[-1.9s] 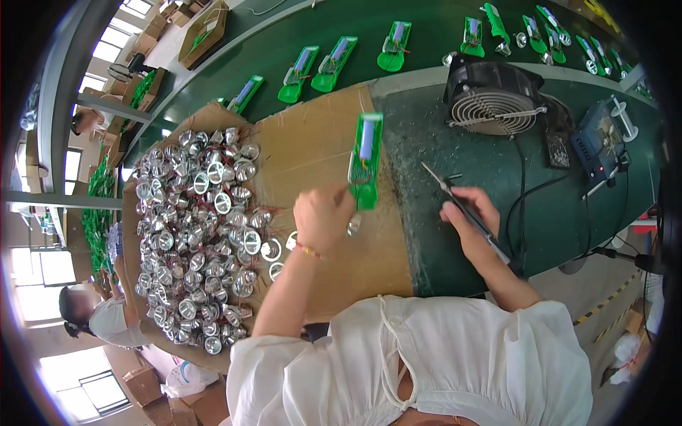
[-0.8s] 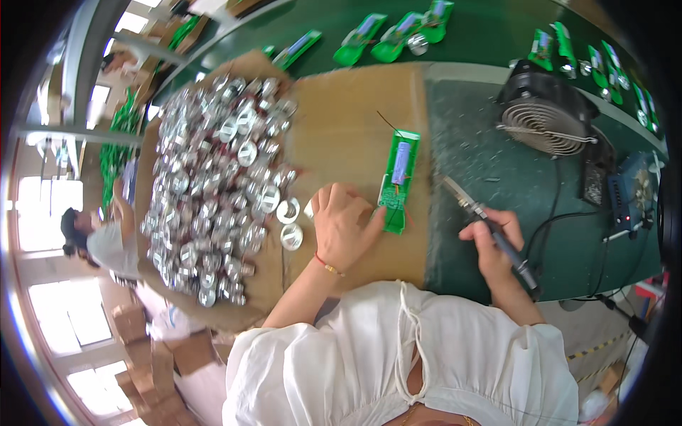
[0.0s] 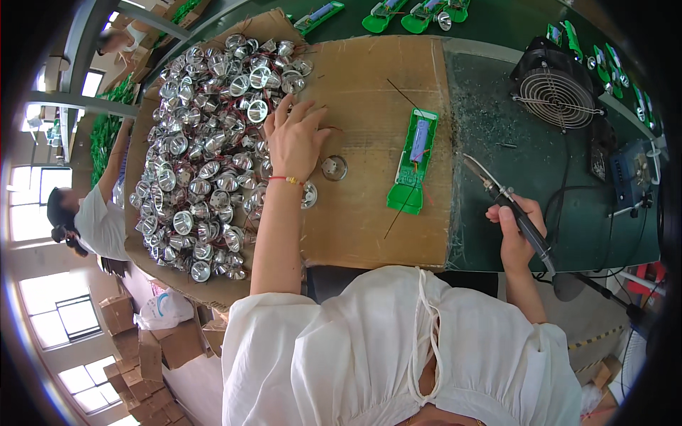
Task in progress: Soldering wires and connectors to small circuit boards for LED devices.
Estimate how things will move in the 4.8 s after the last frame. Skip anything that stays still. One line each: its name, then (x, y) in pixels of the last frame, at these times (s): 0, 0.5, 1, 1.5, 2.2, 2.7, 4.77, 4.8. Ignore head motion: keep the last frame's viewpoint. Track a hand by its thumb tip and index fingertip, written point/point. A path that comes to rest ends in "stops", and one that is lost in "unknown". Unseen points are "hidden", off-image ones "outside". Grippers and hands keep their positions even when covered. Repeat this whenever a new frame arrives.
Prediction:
soldering iron: (516, 213) (497, 229) (493, 230) (485, 231) (491, 231) (494, 231) (515, 215) (515, 217)
green lamp housing with battery: (415, 161) (415, 161) (415, 161) (415, 161) (415, 161) (415, 161) (391, 22) (386, 13)
silver LED reflector with wires: hidden hidden hidden hidden (344, 186) (380, 205) (373, 70) (368, 58)
left hand: (323, 125)/(323, 113) (330, 124)/(331, 120) (332, 120)/(331, 123) (395, 190)/(387, 191) (402, 189)/(396, 193) (395, 201)/(387, 199) (370, 44)/(364, 49) (367, 31)/(360, 36)
right hand: (501, 207)/(507, 195) (480, 224)/(486, 211) (476, 228)/(480, 213) (466, 228)/(472, 213) (474, 222)/(478, 217) (472, 223)/(477, 213) (492, 200)/(498, 194) (490, 201)/(496, 195)

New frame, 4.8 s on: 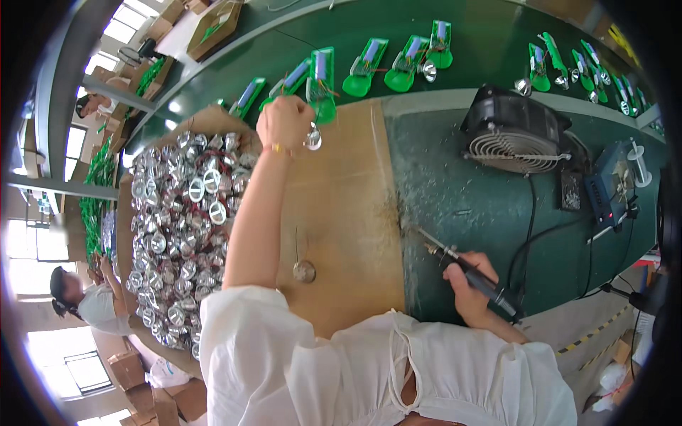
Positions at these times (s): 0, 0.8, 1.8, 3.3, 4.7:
soldering iron: (475, 277) (474, 272) (473, 267) (443, 277) (435, 280)
green lamp housing with battery: (322, 85) (342, 70) (342, 70) hidden hidden
green lamp housing with battery: (407, 63) (351, 146) (365, 218) stops
green lamp housing with battery: (365, 67) (321, 146) (323, 207) stops
silver LED reflector with wires: (312, 138) (324, 113) stops
left hand: (308, 106)/(304, 111) (333, 170)/(328, 169) (318, 277)/(314, 276) (363, 253)/(353, 262) (363, 250)/(355, 257)
right hand: (448, 266)/(455, 258) (452, 264)/(457, 257) (464, 261)/(466, 251) (419, 267)/(425, 260) (413, 273)/(419, 263)

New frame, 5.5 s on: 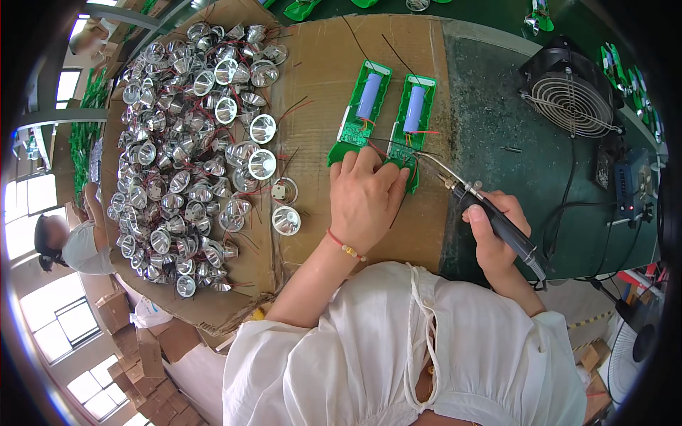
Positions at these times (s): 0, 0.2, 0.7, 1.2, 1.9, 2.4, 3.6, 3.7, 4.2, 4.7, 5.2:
soldering iron: (491, 216) (486, 216) (491, 216) (493, 219) (491, 200) (491, 198) (523, 217) (524, 217) (533, 205) (524, 230) (478, 255)
green lamp housing with battery: (361, 114) (361, 114) (361, 114) (361, 114) (361, 114) (361, 114) (361, 114) (361, 114) (396, 176) (387, 190) (387, 190)
silver LED reflector with wires: (262, 128) (262, 128) (262, 128) (262, 128) (262, 128) (262, 128) (262, 128) (262, 128) (262, 128) (309, 179) (355, 231)
right hand: (472, 205)/(478, 197) (463, 204)/(469, 195) (468, 204)/(474, 195) (474, 208)/(479, 202) (472, 189)/(474, 186) (477, 183)/(475, 184) (508, 203)/(511, 199) (509, 202)/(512, 198) (527, 197)/(525, 190) (513, 224)/(517, 214) (455, 251)/(463, 236)

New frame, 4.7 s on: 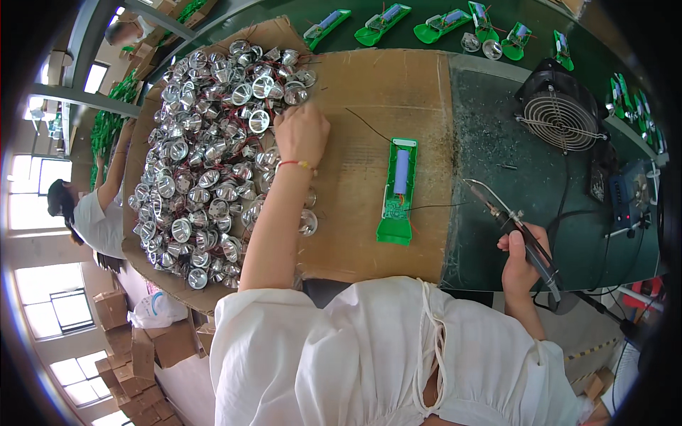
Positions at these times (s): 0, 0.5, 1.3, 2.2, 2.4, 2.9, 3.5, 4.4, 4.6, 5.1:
soldering iron: (523, 237) (481, 258) (491, 253) (486, 260) (472, 247) (475, 247) (510, 243) (510, 237) (508, 234) (510, 225)
green lamp housing with battery: (399, 192) (399, 192) (399, 192) (399, 192) (399, 192) (399, 192) (405, 186) outside (417, 2) (417, 2)
green lamp housing with battery: (441, 26) (441, 26) (441, 26) (441, 26) (441, 26) (441, 26) (441, 26) (441, 26) (441, 26) (459, 39)
green lamp housing with battery: (382, 24) (382, 24) (382, 24) (382, 24) (382, 24) (382, 24) (382, 24) (382, 24) (423, 24) (430, 31)
silver LED reflector with wires: (335, 179) (371, 229) hidden hidden hidden hidden hidden hidden (402, 19) (402, 19)
left hand: (317, 114)/(314, 114) (390, 223)/(384, 221) (392, 217)/(385, 221) (383, 220)/(377, 222) (390, 218)/(383, 222) (390, 220)/(384, 225) (384, 222)/(377, 224) (420, 1)/outside (465, 44)/(459, 36) (433, 51)/(430, 53)
right hand: (513, 230)/(517, 223) (460, 254)/(468, 241) (481, 255)/(489, 243) (466, 254)/(472, 248) (455, 239)/(463, 233) (460, 239)/(466, 234) (504, 237)/(508, 234) (485, 222)/(499, 214) (485, 222)/(498, 215) (488, 211)/(495, 209)

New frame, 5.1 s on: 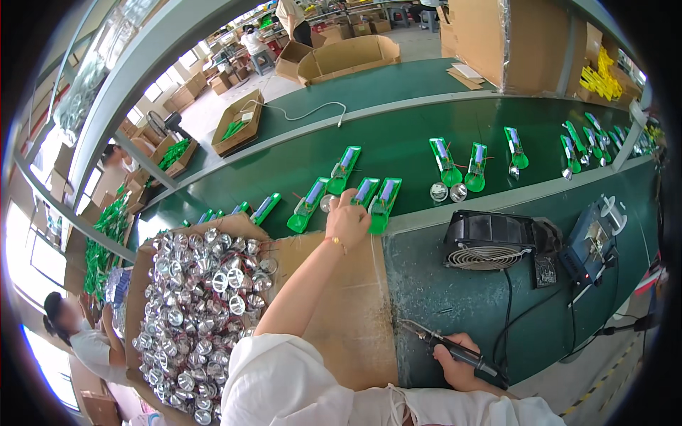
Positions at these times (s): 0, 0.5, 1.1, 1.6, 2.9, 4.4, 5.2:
soldering iron: (458, 350) (461, 342) (462, 352) (449, 369) (429, 356) (438, 368) (434, 366)
green lamp housing with battery: (384, 204) (350, 331) stops
green lamp housing with battery: (361, 199) (320, 300) stops
silver LED reflector with wires: (285, 381) (285, 381) (319, 375) (350, 368) (345, 378) (357, 375) (357, 372)
left hand: (367, 218)/(366, 219) (343, 339)/(333, 331) (319, 372)/(316, 368) (354, 342)/(351, 339) (360, 346)/(357, 351) (356, 352)/(353, 352) (359, 341)/(353, 343)
right hand: (435, 347)/(442, 342) (445, 337)/(449, 335) (448, 348)/(452, 344) (432, 366)/(439, 359) (412, 351)/(417, 349) (419, 365)/(426, 358) (412, 360)/(420, 355)

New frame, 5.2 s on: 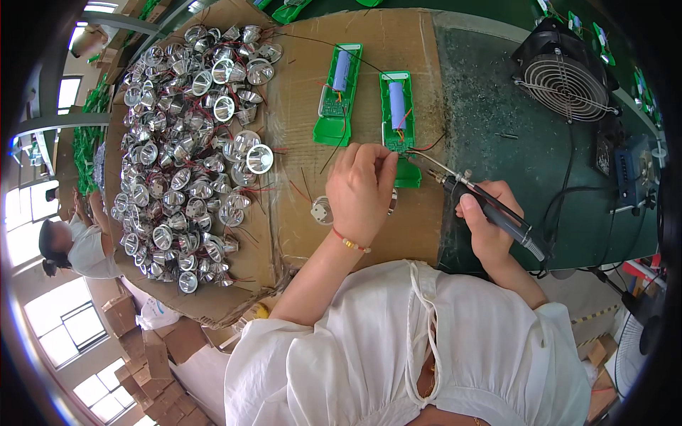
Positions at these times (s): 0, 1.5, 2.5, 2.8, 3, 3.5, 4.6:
soldering iron: (490, 210) (516, 214) (516, 220) (498, 234) (484, 234) (475, 234) (474, 220)
silver LED reflector with wires: (391, 200) outside outside outside outside hidden hidden
silver LED reflector with wires: (322, 211) (322, 211) (338, 222) (363, 226) (365, 228) hidden hidden
left hand: (392, 156)/(384, 157) outside (340, 185)/(329, 189) (360, 192)/(363, 192) (374, 191)/(373, 193) (380, 188)/(375, 194) (379, 186)/(374, 193)
right hand: (465, 194)/(472, 191) (496, 198)/(502, 194) (503, 205)/(506, 197) (482, 228)/(489, 220) (463, 226)/(471, 216) (456, 226)/(465, 222) (454, 210)/(460, 209)

